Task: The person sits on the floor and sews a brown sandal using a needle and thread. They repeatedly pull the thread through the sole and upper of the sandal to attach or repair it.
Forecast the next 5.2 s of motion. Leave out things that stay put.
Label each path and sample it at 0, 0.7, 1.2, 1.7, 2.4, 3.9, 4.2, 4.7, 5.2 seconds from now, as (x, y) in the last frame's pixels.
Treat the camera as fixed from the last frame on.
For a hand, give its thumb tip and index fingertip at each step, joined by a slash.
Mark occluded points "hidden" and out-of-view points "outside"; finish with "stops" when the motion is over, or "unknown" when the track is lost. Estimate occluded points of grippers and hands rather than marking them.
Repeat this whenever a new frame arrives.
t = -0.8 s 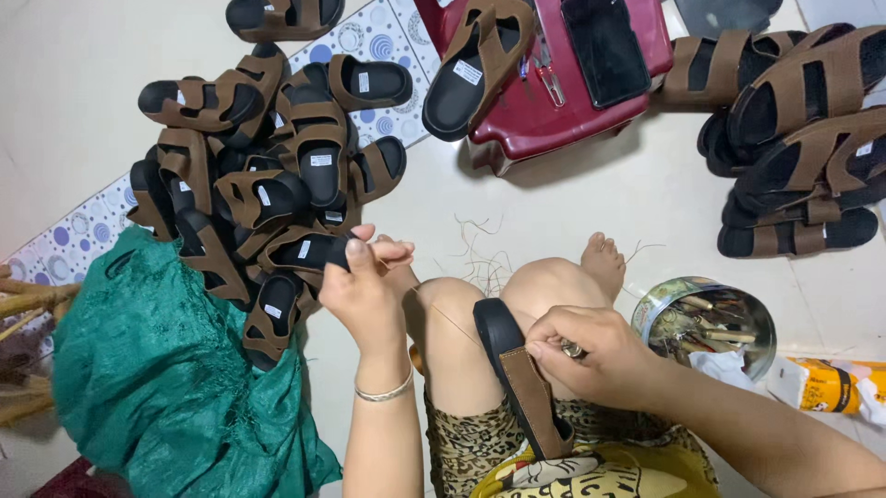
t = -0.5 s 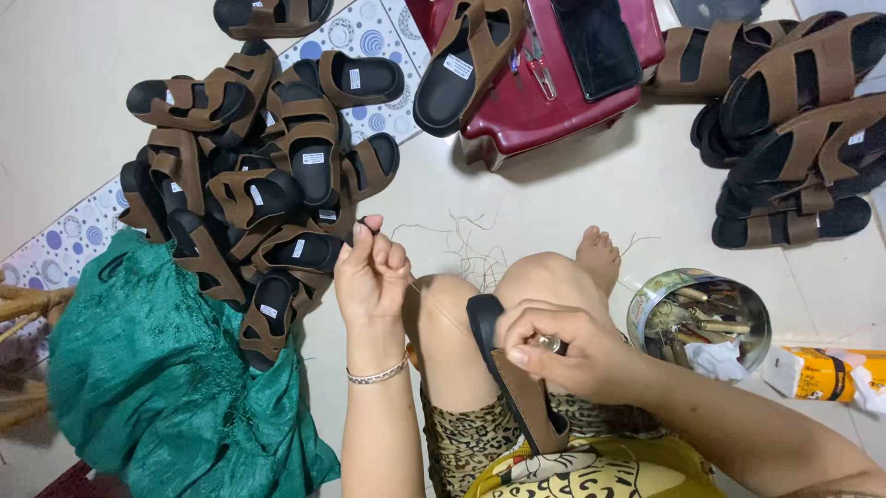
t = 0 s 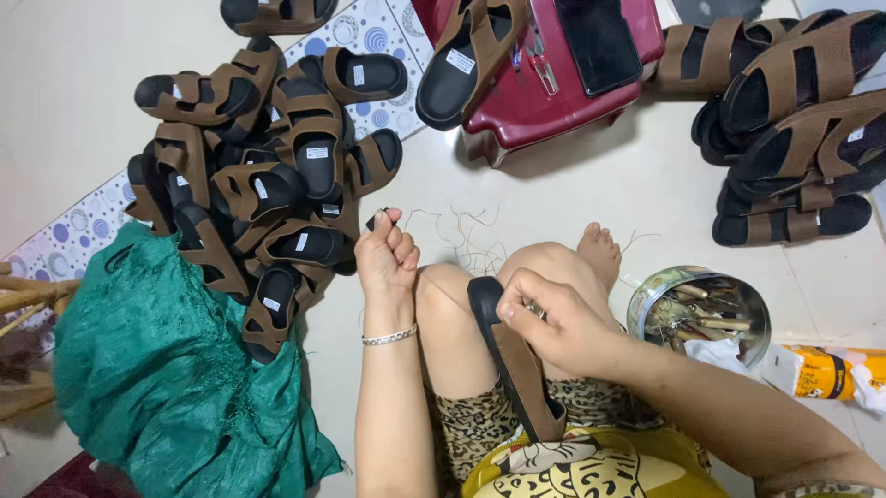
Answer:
brown sandal with black sole: (515, 361) (523, 380) (524, 384) (522, 375) (522, 378) (522, 376) (522, 376) (518, 371) (528, 397)
sewing awl needle: (533, 308) (564, 348) (541, 330) (660, 236) (540, 342) (524, 339) (525, 340) (544, 340) (566, 339)
brown sewing thread: (446, 295) (510, 356) (489, 343) (529, 302) (474, 340) (471, 358) (474, 342) (550, 324) (512, 335)
left hand: (381, 213)/(397, 214) (489, 386)/(487, 399) (466, 339)/(455, 360) (345, 339)/(355, 328) (507, 380)/(475, 295) (473, 407)/(477, 403) (480, 354)/(477, 334) (468, 358)/(457, 330) (499, 361)/(486, 357)
right hand: (504, 306)/(508, 318) (529, 355)/(534, 354) (509, 324)/(507, 348) (621, 245)/(626, 192) (550, 371)/(509, 344) (528, 354)/(515, 318) (528, 357)/(517, 319) (654, 330)/(609, 292) (528, 352)/(530, 355)

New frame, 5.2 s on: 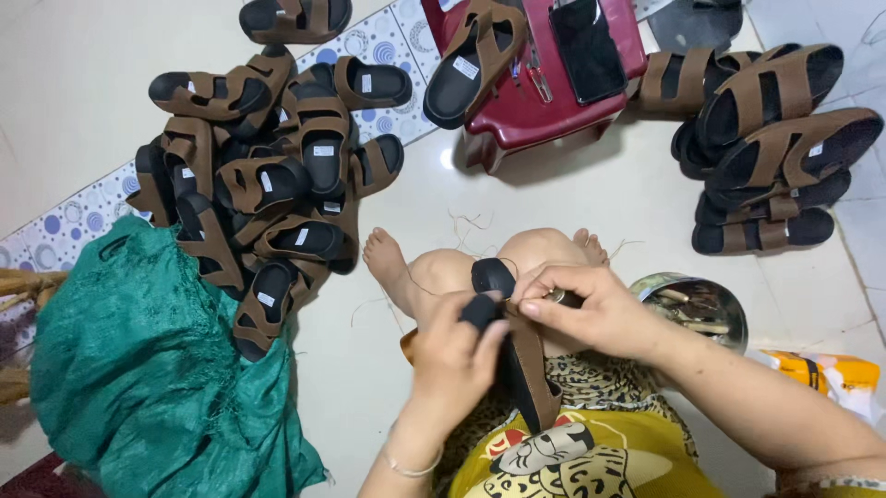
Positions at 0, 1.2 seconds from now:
left hand: (497, 318)/(484, 317) (472, 339)/(494, 332)
right hand: (524, 308)/(525, 313) (542, 318)/(539, 322)

